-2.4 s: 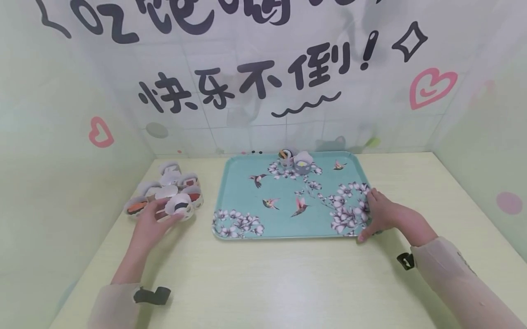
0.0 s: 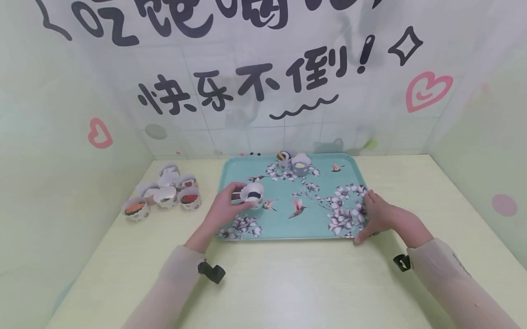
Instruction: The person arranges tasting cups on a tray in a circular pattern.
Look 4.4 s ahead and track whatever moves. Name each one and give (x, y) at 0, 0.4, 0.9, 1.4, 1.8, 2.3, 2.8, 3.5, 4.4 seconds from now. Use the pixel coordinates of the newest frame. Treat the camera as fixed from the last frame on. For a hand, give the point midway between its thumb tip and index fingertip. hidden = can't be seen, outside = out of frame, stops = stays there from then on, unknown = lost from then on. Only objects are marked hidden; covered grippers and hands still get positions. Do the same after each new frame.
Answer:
paper cup with black-banded white sushi: (253, 195) (269, 192) (287, 186) (300, 183) (304, 182) (306, 180) stops
left hand: (243, 194) (259, 190) (278, 186) (292, 182) (295, 180) (296, 179) (296, 176) (293, 175) (275, 169)

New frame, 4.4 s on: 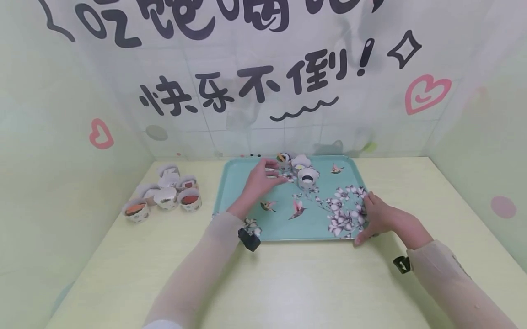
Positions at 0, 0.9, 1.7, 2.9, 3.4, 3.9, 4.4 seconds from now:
paper cup with orange salmon sushi: (136, 211) (136, 211) hidden (136, 210) (135, 211) (140, 199) (158, 186)
left hand: (275, 170) (217, 168) (150, 190) (128, 209) (126, 208) (131, 194) (151, 181)

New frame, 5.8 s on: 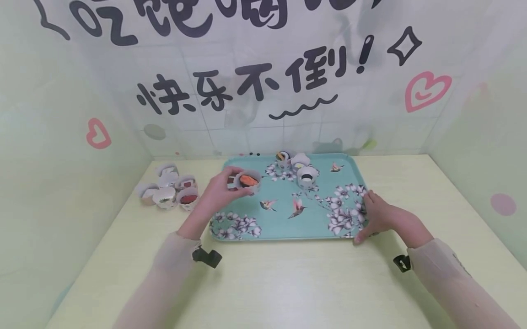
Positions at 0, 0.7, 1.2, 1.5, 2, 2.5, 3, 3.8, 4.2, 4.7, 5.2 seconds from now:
paper cup with orange salmon sushi: (248, 183) (282, 188) (295, 190) (298, 192) (300, 193) stops
left hand: (242, 182) (276, 186) (288, 188) (292, 189) (294, 191) (295, 190) (295, 189) (292, 188) (287, 188) (277, 184) (260, 182)

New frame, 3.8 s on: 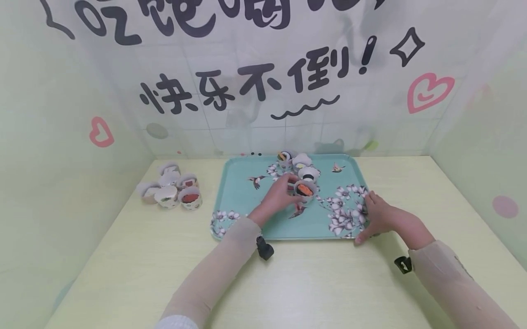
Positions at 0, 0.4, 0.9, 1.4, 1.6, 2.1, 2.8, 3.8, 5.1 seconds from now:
left hand: (293, 188) (288, 188) (278, 184) (262, 182) (255, 182) (232, 183) (201, 187) (173, 198) (178, 203)

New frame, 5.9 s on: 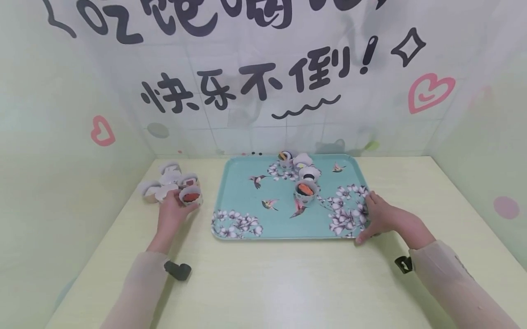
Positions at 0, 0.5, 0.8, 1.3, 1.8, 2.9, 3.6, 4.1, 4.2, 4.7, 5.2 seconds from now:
paper cup with red sushi: (190, 197) (192, 197) (193, 196) (201, 192) (213, 194) (252, 198) (276, 202) (290, 204) (291, 204) (294, 206) (295, 211)
left hand: (181, 198) (182, 196) (184, 194) (193, 190) (204, 192) (245, 196) (270, 200) (282, 202) (284, 202) (286, 205) (286, 209)

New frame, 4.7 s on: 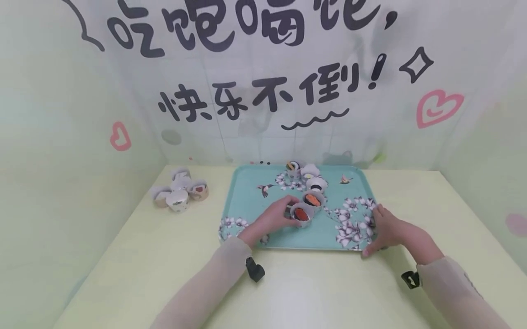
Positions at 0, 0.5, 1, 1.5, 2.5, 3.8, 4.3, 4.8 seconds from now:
left hand: (294, 213) (293, 217) (286, 215) (253, 204) (170, 196) (168, 207) (175, 205) (172, 202)

